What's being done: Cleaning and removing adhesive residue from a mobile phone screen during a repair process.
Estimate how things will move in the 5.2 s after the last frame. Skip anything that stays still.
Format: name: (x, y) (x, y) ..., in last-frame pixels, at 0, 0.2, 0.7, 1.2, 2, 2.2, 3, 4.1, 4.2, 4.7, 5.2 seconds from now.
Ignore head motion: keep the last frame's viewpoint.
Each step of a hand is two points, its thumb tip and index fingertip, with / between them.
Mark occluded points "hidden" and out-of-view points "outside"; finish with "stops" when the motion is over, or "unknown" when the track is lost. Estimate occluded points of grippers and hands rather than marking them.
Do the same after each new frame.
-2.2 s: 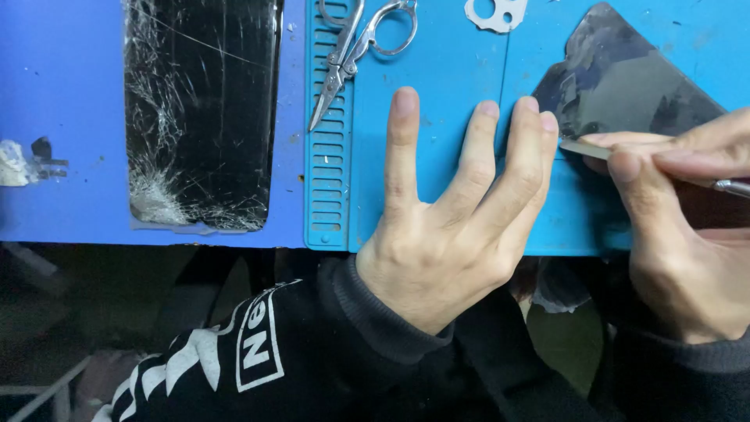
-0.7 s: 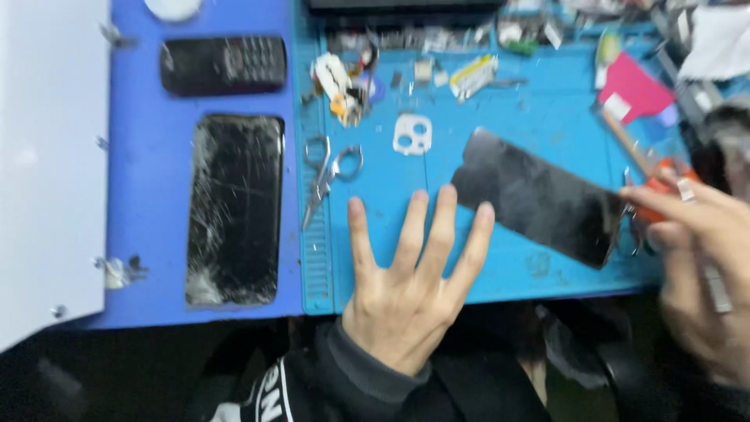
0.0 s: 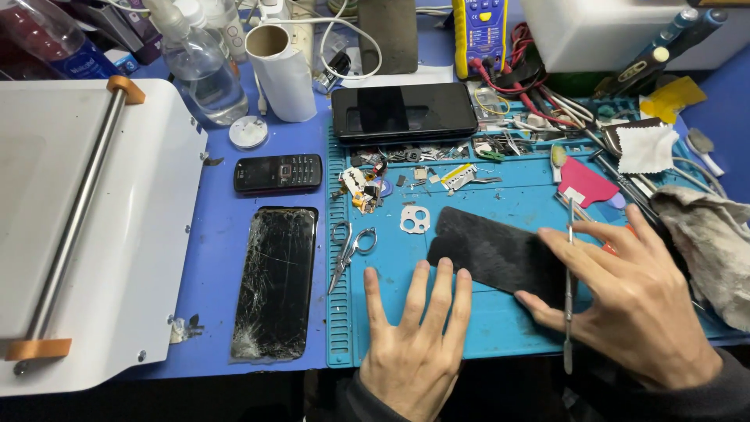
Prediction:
dark phone screen panel: (502, 254) (479, 244) (468, 253) (455, 248) (454, 246) (453, 246) (456, 246) (452, 243) stops
metal scraping spatula: (570, 285) (546, 267) (571, 250) (522, 264) (544, 274) (541, 277) (546, 277) (538, 272) (539, 273) (540, 274) (531, 271)
left hand: (453, 323)/(461, 271) (449, 320)/(452, 270) (425, 310)/(422, 276) (432, 305)/(426, 271) (429, 299)/(428, 266) stops
right hand: (525, 299)/(548, 230) (509, 280)/(525, 222) (573, 262)/(551, 234) (491, 260)/(505, 267) (514, 271)/(522, 269) (507, 276)/(521, 275) (513, 277)/(520, 279) (496, 267)/(506, 275) (503, 270)/(512, 266) (505, 275)/(516, 274) (492, 266)/(500, 272)

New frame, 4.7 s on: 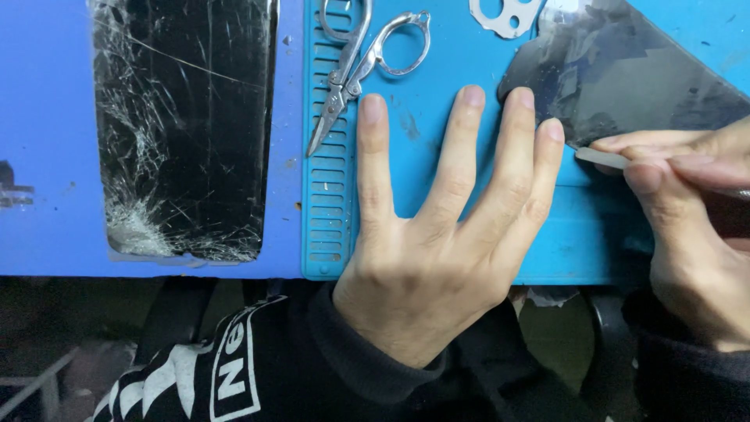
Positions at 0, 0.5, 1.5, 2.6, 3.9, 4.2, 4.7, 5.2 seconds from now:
metal scraping spatula: (737, 191) (738, 186) (735, 184) (738, 186) (742, 181) (736, 175) stops
right hand: (650, 173)/(675, 176) (642, 154)/(652, 167) (639, 147)/(669, 157) (643, 152)/(660, 162) (647, 154)/(668, 161) (641, 149)/(662, 155) (635, 149)/(659, 152) (631, 132)/(646, 152)

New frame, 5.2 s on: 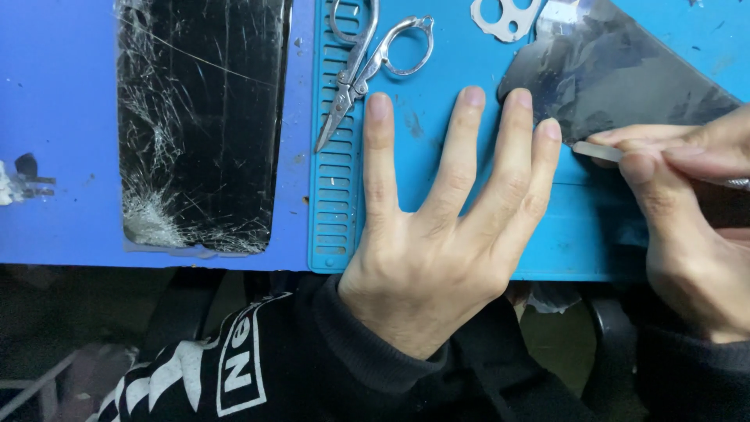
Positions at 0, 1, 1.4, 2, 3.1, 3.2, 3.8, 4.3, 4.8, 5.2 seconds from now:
right hand: (635, 138)/(650, 158) (638, 146)/(658, 156) (638, 138)/(651, 161) (640, 143)/(660, 163) (641, 154)/(655, 161) (637, 153)/(646, 169) (642, 153)/(653, 172) (644, 159)/(653, 172) (648, 158)/(658, 164) (643, 151)/(659, 167)

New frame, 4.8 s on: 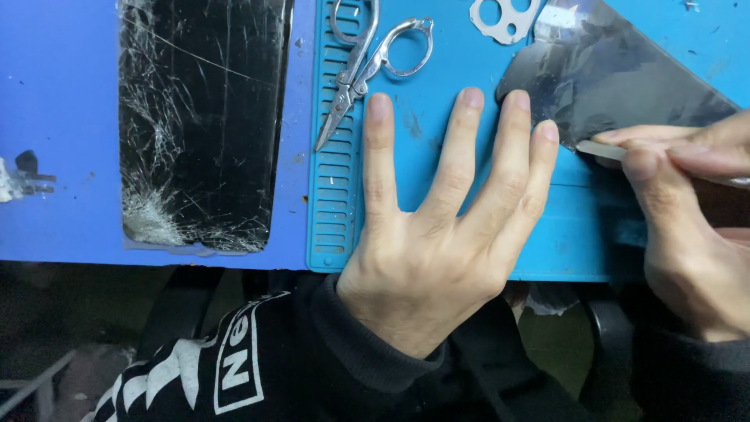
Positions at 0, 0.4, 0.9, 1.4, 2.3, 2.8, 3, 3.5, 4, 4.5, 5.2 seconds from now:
dark phone screen panel: (634, 97) (634, 99) (627, 100) (633, 100) (621, 100) (623, 99) (621, 99) (619, 100) (616, 99) (618, 97) (619, 93)
metal scraping spatula: (736, 182) (737, 184) (728, 179) (736, 182) (735, 188) (742, 195) (736, 180) (738, 185) (737, 190) (735, 184) (725, 168)
right hand: (647, 154)/(657, 161) (642, 147)/(658, 164) (636, 151)/(656, 157) (635, 149)/(658, 158) (637, 144)/(664, 164) (652, 157)/(672, 167) (644, 152)/(662, 155) (644, 149)/(669, 158) (643, 152)/(669, 162) (644, 152)/(657, 162) (623, 133)/(624, 143)

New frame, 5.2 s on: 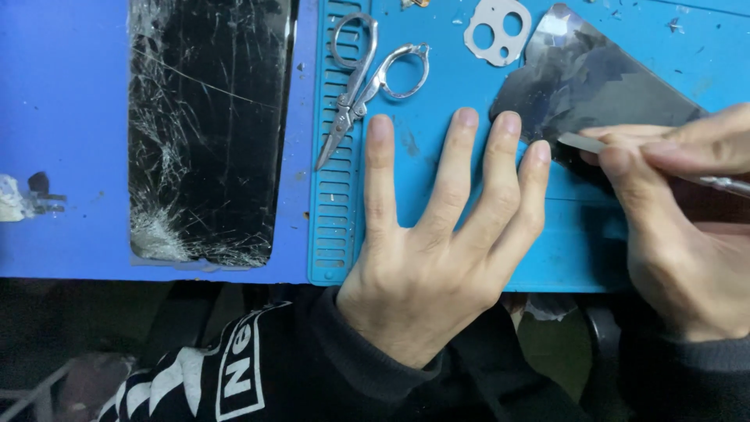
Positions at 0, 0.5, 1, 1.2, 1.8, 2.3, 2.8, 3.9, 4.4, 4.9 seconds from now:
dark phone screen panel: (609, 113) (606, 113) (621, 142) (602, 141) (604, 135) (620, 139) (629, 130) (623, 129) (628, 130) (622, 126)
metal scraping spatula: (712, 182) outside outside outside outside (747, 206) (720, 221) (707, 219) (707, 226) outside
left hand: (508, 206)/(525, 151) (514, 210)/(534, 147) (483, 250)/(616, 190) (516, 279)/(612, 175) (558, 335)/(593, 181) (531, 242)/(563, 185) (528, 229)/(559, 177) (525, 228)/(557, 177) (532, 227)/(560, 172) (546, 241)/(637, 198)
right hand: (615, 147)/(616, 156) (742, 184)/(703, 198) outside outside/(741, 249) outside (696, 192)/(684, 189) (685, 203)/(672, 206) (671, 202)/(650, 205) (652, 196)/(647, 200) outside

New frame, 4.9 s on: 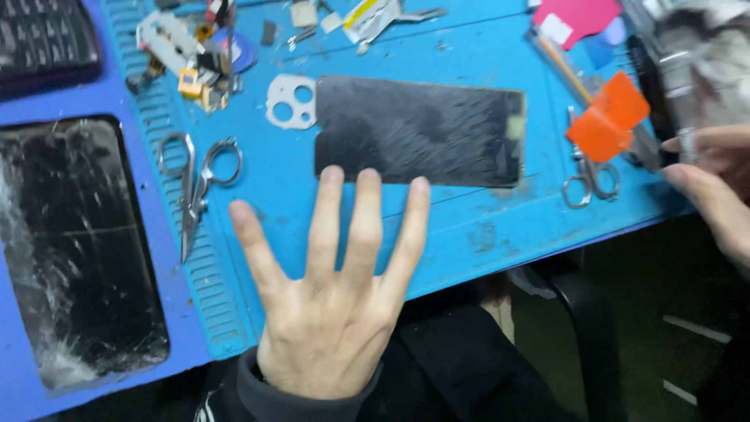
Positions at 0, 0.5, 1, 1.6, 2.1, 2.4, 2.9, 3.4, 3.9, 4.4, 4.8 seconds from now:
dark phone screen panel: (420, 132) (420, 113) (420, 113) (420, 113) (420, 113) (420, 113) (420, 113) (410, 123) (418, 121) (406, 116) (399, 117)
metal scraping spatula: (687, 141) (607, 111) (607, 111) (607, 111) (607, 111) (607, 111) (607, 111) (607, 111) hidden hidden hidden
grey cleaning cloth: (715, 70) (708, 10) (712, 89) (431, 375) (388, 325) (436, 382) (502, 266) (438, 175) (457, 175) (397, 163) (394, 171)
left hand: (381, 244)/(419, 187) (451, 301)/(422, 271) (433, 295)/(442, 251) (477, 400)/(469, 319) (377, 303)/(377, 294) (420, 325)/(450, 312) (438, 363)/(453, 331) (399, 270)/(309, 174) (392, 256)/(312, 175) (391, 258)/(284, 157) (392, 261)/(273, 163)
right hand: (681, 170)/(695, 159) (679, 18)/outside (697, 80)/(695, 72) (473, 355)/(476, 317) (424, 338)/(436, 310) (449, 393)/(444, 348) (440, 299)/(476, 252) (474, 195)/(425, 179) (501, 210)/(437, 185) (439, 198)/(377, 179) (444, 198)/(376, 180)

